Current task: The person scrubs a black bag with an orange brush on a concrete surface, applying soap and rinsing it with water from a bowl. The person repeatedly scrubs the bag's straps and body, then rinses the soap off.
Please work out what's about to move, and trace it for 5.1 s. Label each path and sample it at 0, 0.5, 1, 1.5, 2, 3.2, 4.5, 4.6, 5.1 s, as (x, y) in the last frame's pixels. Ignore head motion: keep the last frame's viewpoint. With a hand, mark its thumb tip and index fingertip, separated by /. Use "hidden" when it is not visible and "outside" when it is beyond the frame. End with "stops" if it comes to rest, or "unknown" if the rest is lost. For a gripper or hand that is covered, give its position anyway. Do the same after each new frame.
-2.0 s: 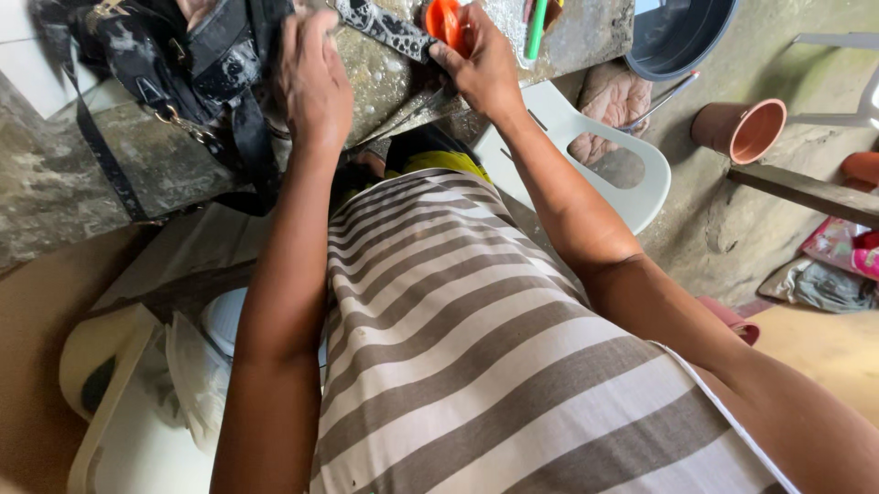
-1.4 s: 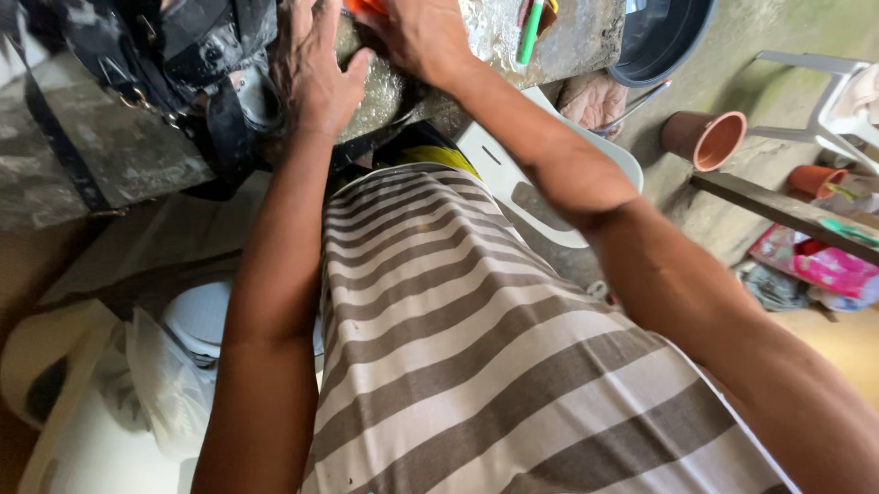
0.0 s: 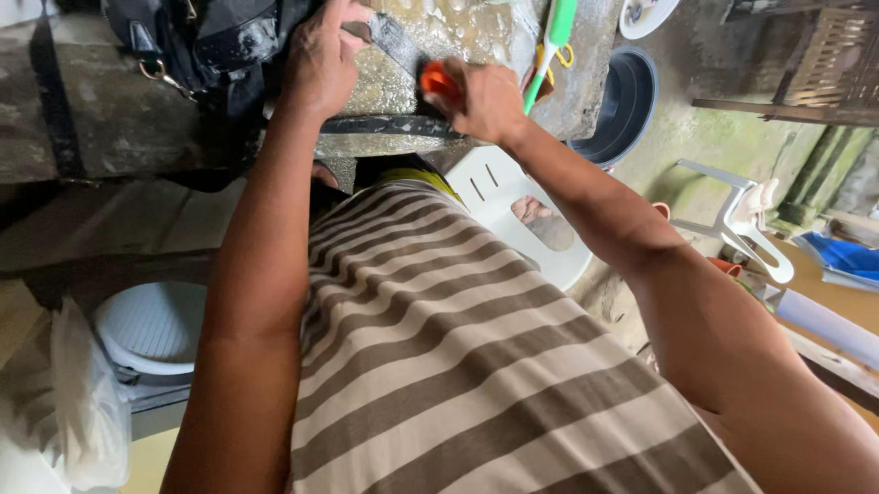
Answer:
orange scrub brush: (441, 82) (399, 41) (399, 27) (464, 65) (453, 59) (429, 28) (419, 50) (430, 22) (422, 68)
black bag with straps: (213, 41) (203, 51) (192, 56) (216, 93) (238, 100) (202, 125) (224, 131) (230, 122) (212, 134)
left hand: (333, 35)/outside (319, 42)/outside (320, 53)/(331, 1) (327, 117)/(310, 80) (347, 150)/(336, 137) (327, 208)/(318, 202) (311, 213)/(300, 199) (304, 204)/(304, 196) (285, 219)/(301, 204)
right hand: (409, 77)/(422, 48) (401, 71)/(409, 41) (398, 69)/(405, 32) (453, 91)/(472, 71) (441, 112)/(462, 60) (404, 42)/(425, 13) (419, 15)/(418, 18) (422, 18)/(427, 16) (421, 21)/(425, 29)

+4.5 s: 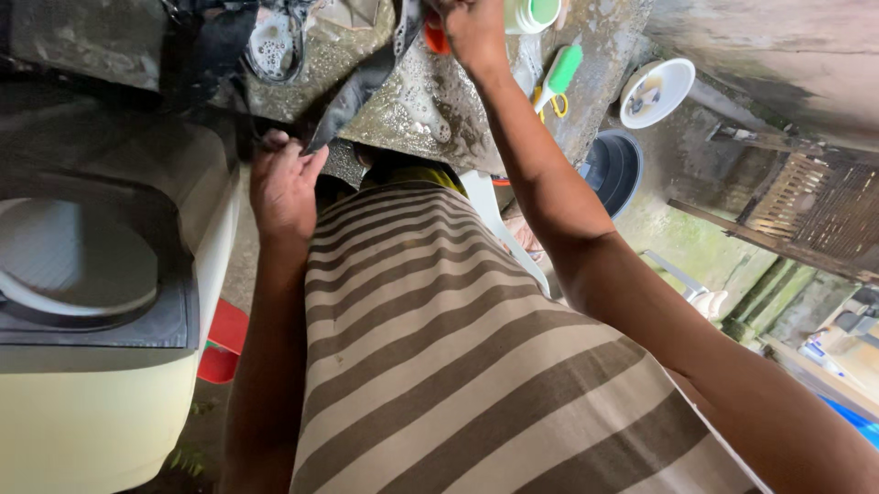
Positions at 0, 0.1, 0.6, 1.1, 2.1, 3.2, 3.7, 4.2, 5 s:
orange scrub brush: (437, 33) (454, 13) (435, 49) (448, 11) (371, 32) (334, 95) (363, 14) (332, 36) (373, 6)
black bag with straps: (220, 30) (229, 28) (207, 29) (184, 38) (189, 48) (200, 44) (194, 38) (201, 39) (212, 37)
left hand: (285, 146)/(278, 130) (280, 138)/(281, 134) (254, 147)/(276, 138) (307, 155)/(294, 140) (308, 158)/(299, 160) (302, 172)/(291, 162) (301, 184)/(291, 174) (286, 192)/(277, 179) (283, 187)/(277, 178)
right hand: outside/(444, 3) (447, 6)/(452, 6) (446, 4)/(448, 13) outside/(454, 0) (349, 76)/(349, 46) (332, 117)/(345, 93) (336, 72)/(349, 52) (339, 91)/(346, 72) (328, 68)/(347, 39)

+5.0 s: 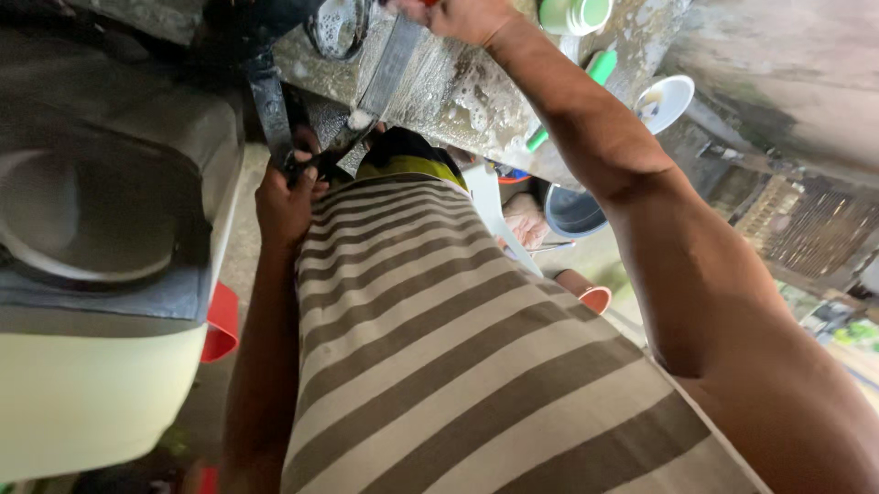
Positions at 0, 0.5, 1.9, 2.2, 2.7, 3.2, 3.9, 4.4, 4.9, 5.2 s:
orange scrub brush: (419, 4) outside outside outside (524, 5) (475, 48) (486, 16) (445, 48) (420, 88) (427, 82)
black bag with straps: (254, 21) outside outside outside outside outside outside outside outside outside
left hand: (307, 177)/(301, 167) (294, 158)/(290, 146) (520, 81)/(486, 83) (474, 87)/(456, 96) (448, 85)/(428, 100) (431, 96)/(418, 88) (424, 103)/(399, 82) (423, 99)/(393, 74) stops
right hand: (370, 61)/(388, 34) outside outside (522, 22)/outside (514, 19)/(539, 2) (458, 75)/(475, 42) (469, 60)/(474, 29) (472, 63)/(469, 28) (476, 60)/(471, 23) (470, 59)/(477, 31)

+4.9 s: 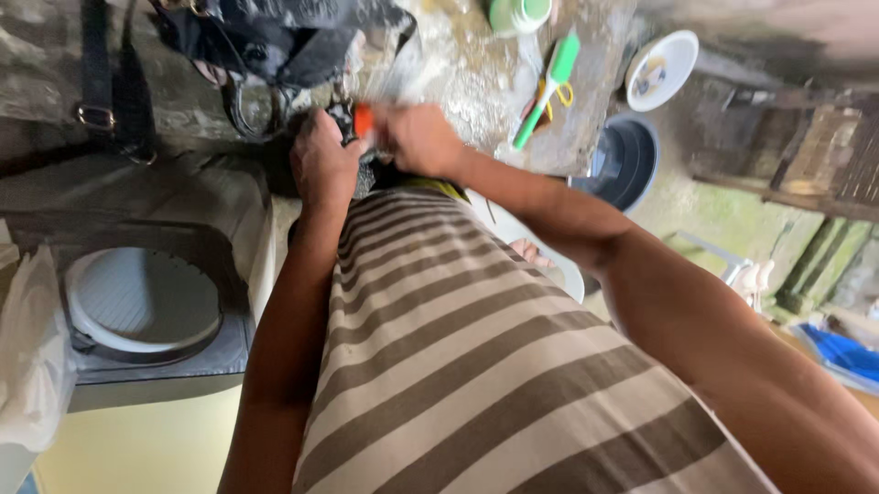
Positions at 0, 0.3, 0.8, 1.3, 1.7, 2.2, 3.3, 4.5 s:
orange scrub brush: (364, 121) (366, 115) (397, 58) (454, 82) (460, 77) (323, 62) (185, 107) (170, 93)
black bag with straps: (268, 38) (264, 44) (267, 32) (252, 14) (252, 16) (215, 101) (262, 47) (262, 18)
left hand: (364, 135)/(333, 116) (362, 134)/(334, 115) (364, 144)/(333, 127) (409, 77)/(377, 48) (351, 108)/(339, 116) (156, 111)/(167, 121) (196, 170)/(200, 172) (230, 176)/(220, 167)
right hand: (411, 83)/(396, 50) (401, 84)/(401, 57) (403, 88)/(400, 64) (454, 72)/(456, 79) (455, 66)/(459, 70) (312, 52)/(317, 46) (188, 119)/(190, 114) (187, 96)/(186, 85)

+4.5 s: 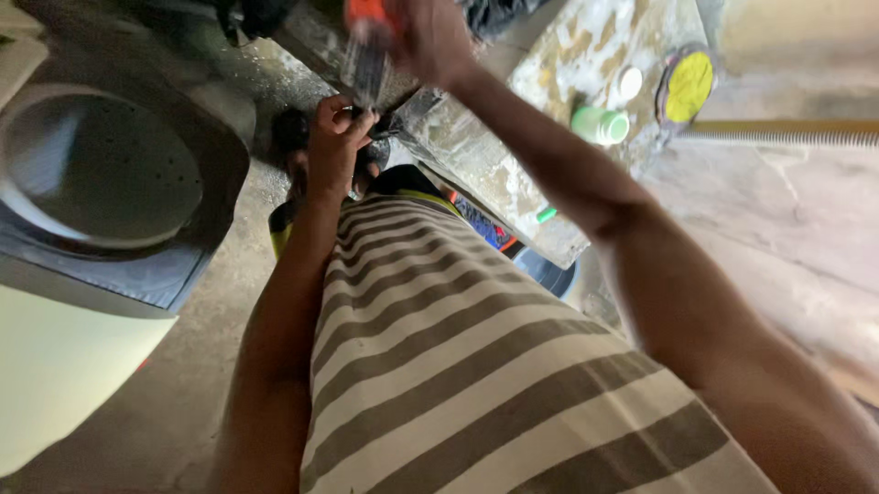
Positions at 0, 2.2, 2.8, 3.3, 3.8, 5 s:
orange scrub brush: (369, 14) hidden hidden outside (356, 73) (390, 71)
black bag with straps: (494, 14) outside outside outside outside (487, 21)
left hand: (367, 110)/(354, 98) (380, 96)/(372, 88) (365, 101)/(354, 93) (369, 106)/(352, 98) (386, 101)/(379, 80) (378, 138)/(381, 134)

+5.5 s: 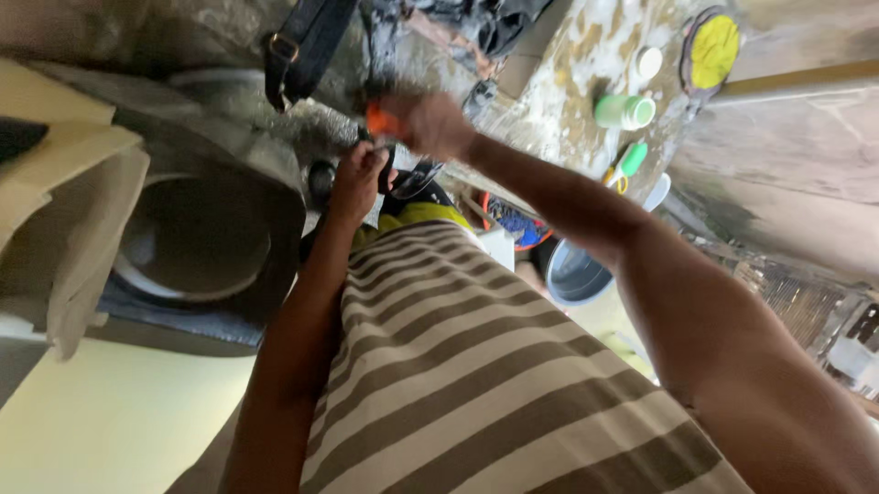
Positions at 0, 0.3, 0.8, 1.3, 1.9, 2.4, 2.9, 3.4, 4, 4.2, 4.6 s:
orange scrub brush: (382, 118) (366, 105) (380, 71) (373, 38) (360, 145) (359, 67) (372, 130) (368, 67) (358, 29) (357, 48) (354, 110)
black bag with straps: (467, 25) (461, 8) (462, 29) (471, 23) (455, 30) (459, 28) (449, 22) (465, 25) (462, 35) stops
left hand: (383, 151)/(381, 159) (389, 151)/(390, 162) (385, 142)/(390, 156) (376, 141)/(384, 158) (379, 146)/(384, 152) (382, 164)/(388, 167) (389, 145)/(390, 162) (381, 160)/(386, 185) (372, 164)/(373, 189) (371, 168)/(372, 190) (376, 179)/(372, 193)
right hand: (382, 98)/(369, 80) (362, 77)/(349, 45) (381, 86)/(384, 58) (376, 64)/(384, 41) (364, 143)/(348, 121) (350, 97)/(353, 69) (372, 140)/(369, 116) (367, 76)/(368, 68) (383, 56)/(382, 43) (371, 76)/(371, 61) (381, 115)/(379, 116)

